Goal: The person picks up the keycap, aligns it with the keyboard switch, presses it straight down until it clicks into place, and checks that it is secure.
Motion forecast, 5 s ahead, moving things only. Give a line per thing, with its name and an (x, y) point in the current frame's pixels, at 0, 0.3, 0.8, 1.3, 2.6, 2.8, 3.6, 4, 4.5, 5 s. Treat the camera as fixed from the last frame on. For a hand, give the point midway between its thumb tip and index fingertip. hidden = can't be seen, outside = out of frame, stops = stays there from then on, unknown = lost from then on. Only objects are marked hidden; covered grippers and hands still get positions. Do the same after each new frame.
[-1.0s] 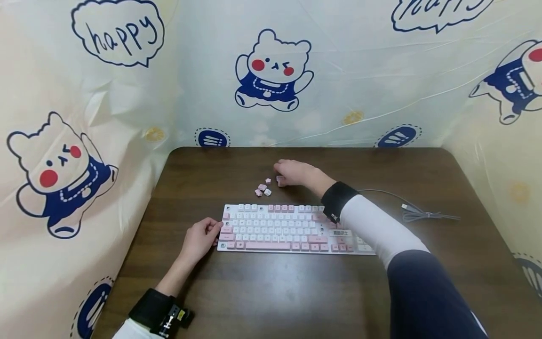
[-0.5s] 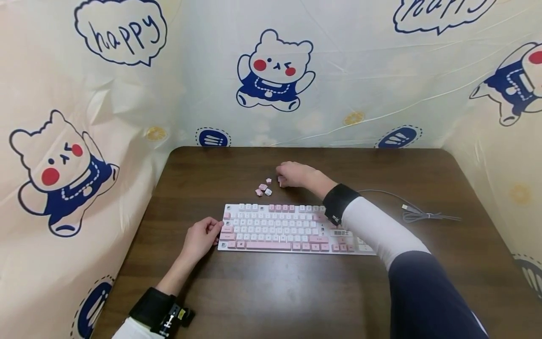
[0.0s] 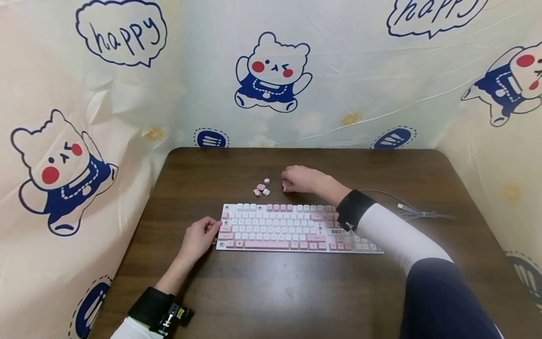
large pink Enter keycap: (285, 186) (294, 196) (313, 212) (318, 224) stops
right hand: (277, 187) (287, 198) (303, 217) (309, 228) stops

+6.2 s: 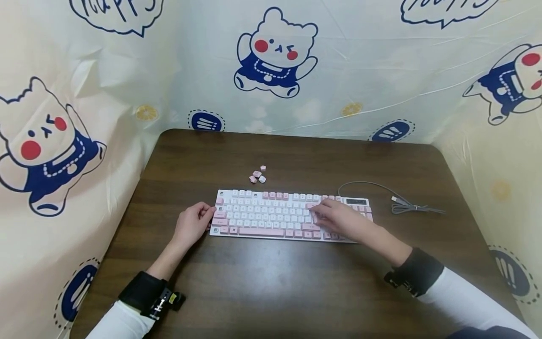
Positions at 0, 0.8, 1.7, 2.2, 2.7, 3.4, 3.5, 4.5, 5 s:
left hand: (205, 212) (204, 212) (205, 212) (206, 212) (206, 214) (207, 214) (207, 214) (208, 209) (239, 176)
right hand: (304, 217) (303, 220) (305, 221) (307, 223) (351, 209) (362, 200) (359, 198) stops

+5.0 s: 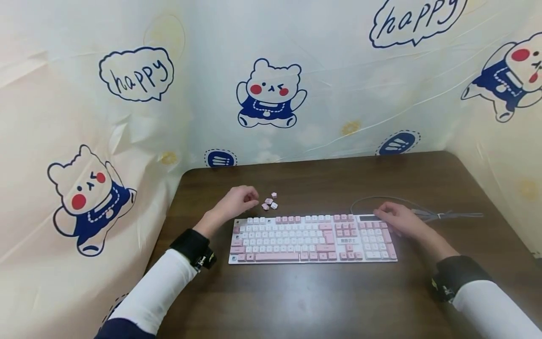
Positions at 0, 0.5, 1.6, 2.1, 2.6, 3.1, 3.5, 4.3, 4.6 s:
small pink keycap: (274, 195) (274, 195) (263, 195) (251, 203) (237, 207) (236, 216) stops
left hand: (250, 202) (265, 195) (258, 196) (245, 202) (231, 205) (228, 213) stops

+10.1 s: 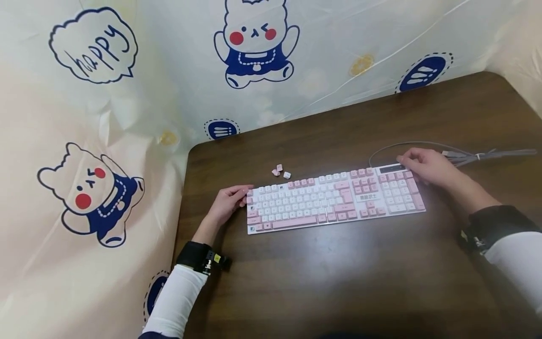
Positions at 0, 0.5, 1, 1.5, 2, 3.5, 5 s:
white keycap: (287, 174) (287, 174) (287, 176) (287, 175) (281, 178) (278, 188) (277, 187)
left hand: (241, 188) (257, 174) (283, 175) (283, 177) (275, 183) (272, 190) (260, 172)

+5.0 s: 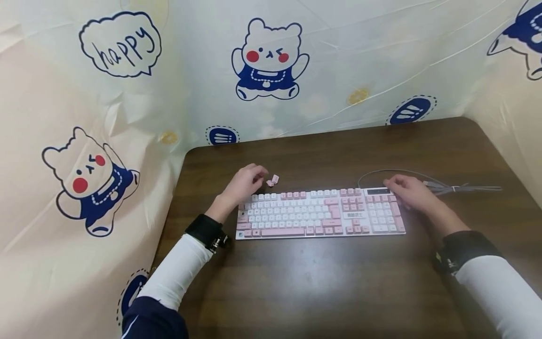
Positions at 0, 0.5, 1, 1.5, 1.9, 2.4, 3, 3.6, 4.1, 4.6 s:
pink keycap: (269, 183) (269, 182) (272, 183) (271, 183) (261, 189) (241, 214) (238, 231) stops
left hand: (259, 179) (263, 183) (266, 184) (265, 184) (255, 191) (234, 218) (231, 234) (230, 228) stops

